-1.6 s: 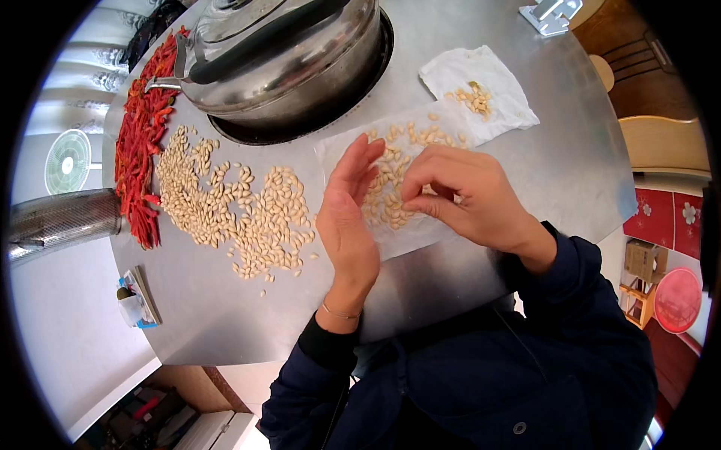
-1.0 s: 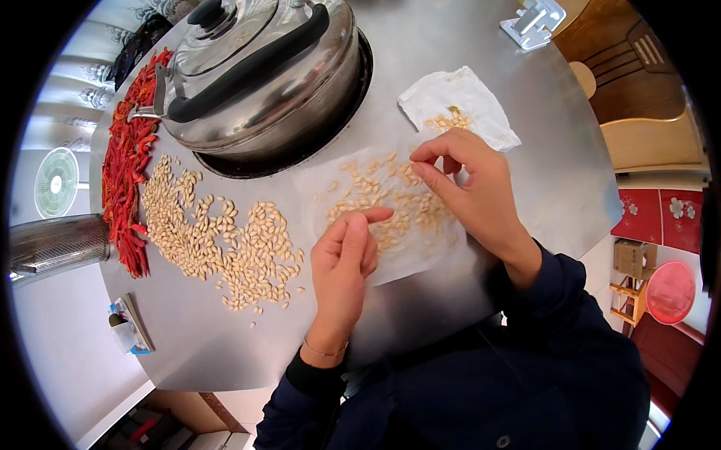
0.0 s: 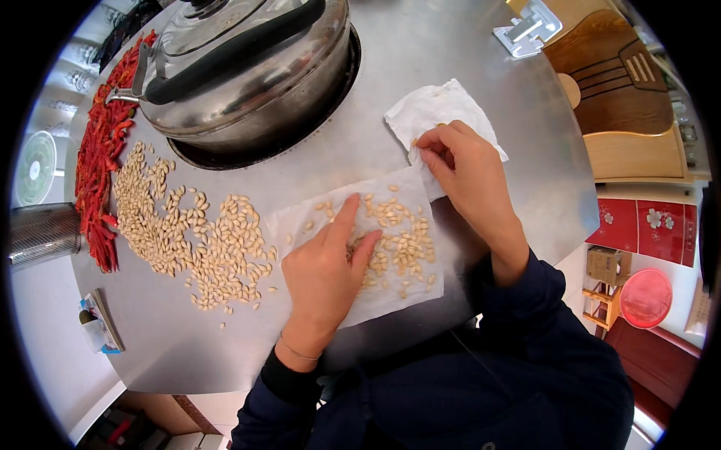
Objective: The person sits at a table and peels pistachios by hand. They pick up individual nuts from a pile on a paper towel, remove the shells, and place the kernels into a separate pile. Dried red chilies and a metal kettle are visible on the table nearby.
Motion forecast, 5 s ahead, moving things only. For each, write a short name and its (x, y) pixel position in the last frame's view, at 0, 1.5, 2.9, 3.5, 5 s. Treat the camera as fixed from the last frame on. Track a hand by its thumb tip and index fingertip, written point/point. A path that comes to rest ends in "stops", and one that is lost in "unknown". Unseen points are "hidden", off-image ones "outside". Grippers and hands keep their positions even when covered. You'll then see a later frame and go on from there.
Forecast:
left hand: (374, 236)/(355, 197) (386, 231)/(365, 184) (332, 196)/(378, 214) (336, 194)/(380, 211) (297, 193)/(380, 186)
right hand: (426, 152)/(425, 146) (414, 212)/(422, 203) (411, 224)/(400, 200) (416, 211)/(418, 204) (409, 186)/(397, 173)

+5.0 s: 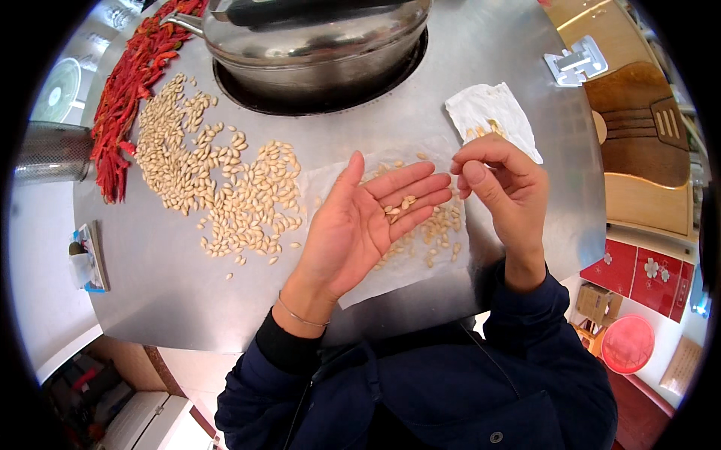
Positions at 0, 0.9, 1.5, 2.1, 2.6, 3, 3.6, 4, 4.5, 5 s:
small handful of pale seeds: (399, 208) (368, 264) (370, 262) hidden hidden hidden (200, 260) (200, 260) hidden hidden
left hand: (356, 149)/(431, 165) (281, 223)/(376, 196) (268, 227)/(376, 199) (363, 247)/(380, 231) (370, 246)/(377, 239) (291, 256)/(291, 250) (170, 256)/(170, 225) (188, 275)/(160, 229) (436, 234)/(437, 170) (440, 229)/(436, 163)
right hand: (465, 168)/(456, 155) (390, 259)/(385, 240) (386, 250)/(381, 241) (386, 241)/(388, 231) (380, 253)/(389, 236) (396, 233)/(395, 220) (409, 209)/(411, 205) (461, 169)/(461, 162) (472, 189)/(469, 179) (469, 190)/(470, 183)

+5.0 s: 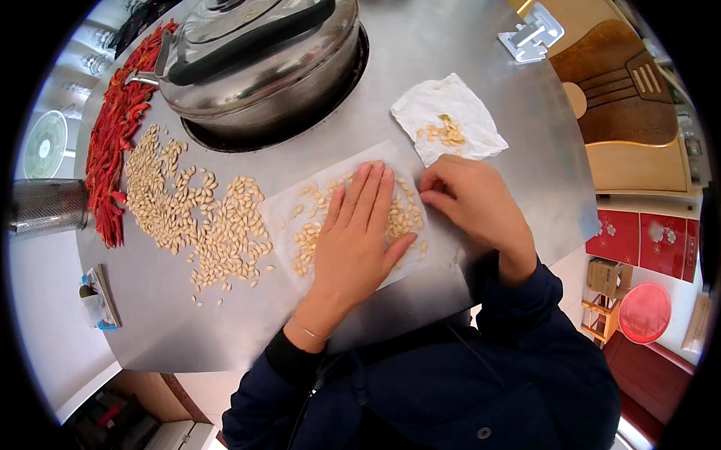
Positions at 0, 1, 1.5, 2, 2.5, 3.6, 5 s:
left hand: (406, 234)/(387, 171) (339, 270)/(303, 232) (350, 275)/(294, 219) (353, 275)/(294, 216) (354, 276)/(296, 216) (358, 276)/(296, 213) (326, 244)/(309, 208)
right hand: (429, 190)/(429, 182) (332, 238)/(322, 226) (344, 230)/(341, 219) (349, 223)/(344, 212) (349, 216)/(348, 205) (330, 238)/(320, 232) (364, 225)/(357, 208)

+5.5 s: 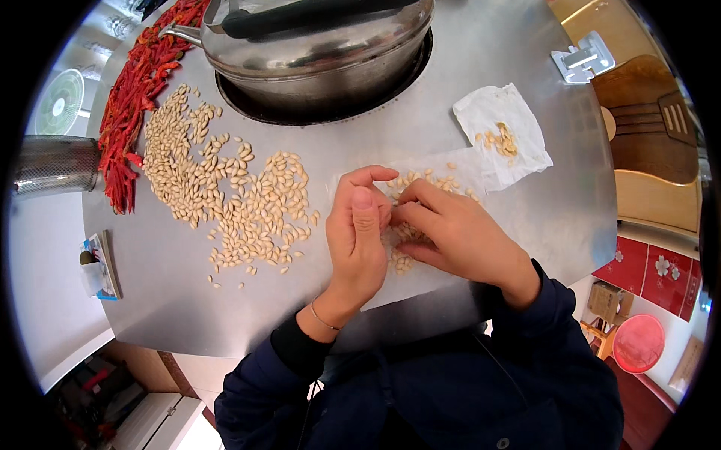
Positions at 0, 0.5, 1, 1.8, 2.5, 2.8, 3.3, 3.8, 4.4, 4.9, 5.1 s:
left hand: (358, 185)/(394, 174) (364, 178)/(397, 173) (343, 159)/(407, 159) (275, 183)/(429, 171) (266, 188)/(425, 170) (266, 185)/(421, 169) (265, 180)/(421, 164) (267, 182)/(421, 163) (276, 182)/(423, 172) stops
right hand: (408, 249)/(406, 226) (422, 225)/(416, 215) (421, 215)/(411, 205) (422, 236)/(415, 218) (421, 239)/(415, 219) (413, 249)/(405, 231) (409, 247)/(396, 234) (405, 261)/(396, 246) (407, 236)/(409, 226) (453, 180)/(456, 171) (435, 197)/(432, 183)

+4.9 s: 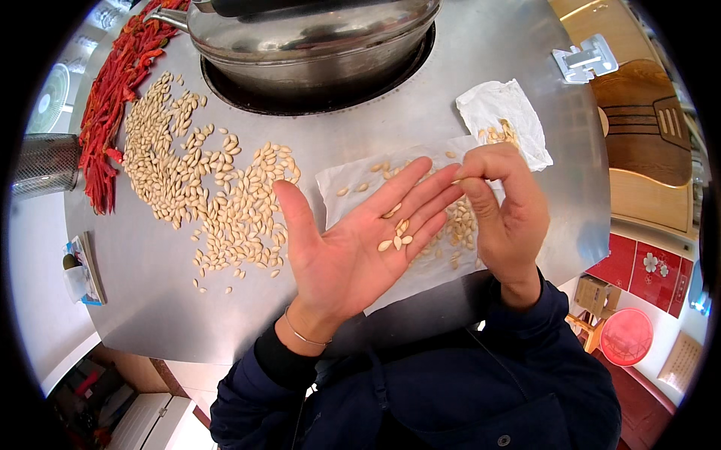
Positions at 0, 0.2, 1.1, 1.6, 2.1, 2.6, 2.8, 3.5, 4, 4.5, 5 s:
small handful of pale seeds: (398, 236) (395, 236) (400, 235) (401, 235) (364, 213) (168, 268) (177, 261) hidden hidden hidden hidden
left hand: (262, 179)/(428, 166) (262, 181)/(423, 166) (264, 182)/(424, 167) (261, 186)/(428, 165) (225, 189)/(378, 131) (110, 302)/(141, 223) (119, 301)/(150, 213) (179, 303)/(163, 223) (417, 239)/(413, 171) (425, 253)/(406, 158) (381, 209)/(394, 171)
right hand: (457, 179)/(462, 170) (436, 197)/(435, 182) (416, 224)/(417, 209) (421, 221)/(416, 205) (434, 196)/(434, 187) (422, 197)/(424, 191) (427, 191)/(428, 183) (449, 170)/(450, 159) (453, 185)/(454, 174) (429, 233)/(429, 220) (419, 238)/(421, 224)

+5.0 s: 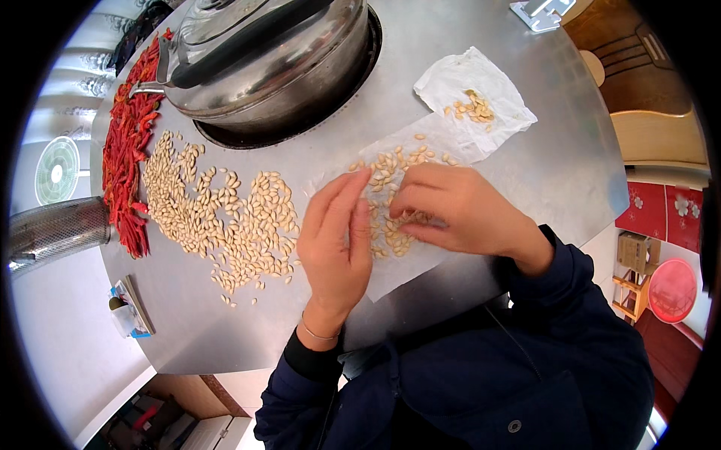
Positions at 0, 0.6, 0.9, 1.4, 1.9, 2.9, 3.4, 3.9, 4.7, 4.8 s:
left hand: (367, 206)/(366, 169) (419, 270)/(366, 180) (421, 273)/(367, 178) unknown
right hand: (412, 226)/(407, 212) (409, 246)/(403, 234) (412, 233)/(412, 224) (408, 244)/(408, 238) (422, 219)/(415, 213) (395, 174)/(391, 165) (406, 171)/(403, 163) (404, 171)/(403, 162) (399, 181)/(392, 171) (398, 183)/(392, 175)

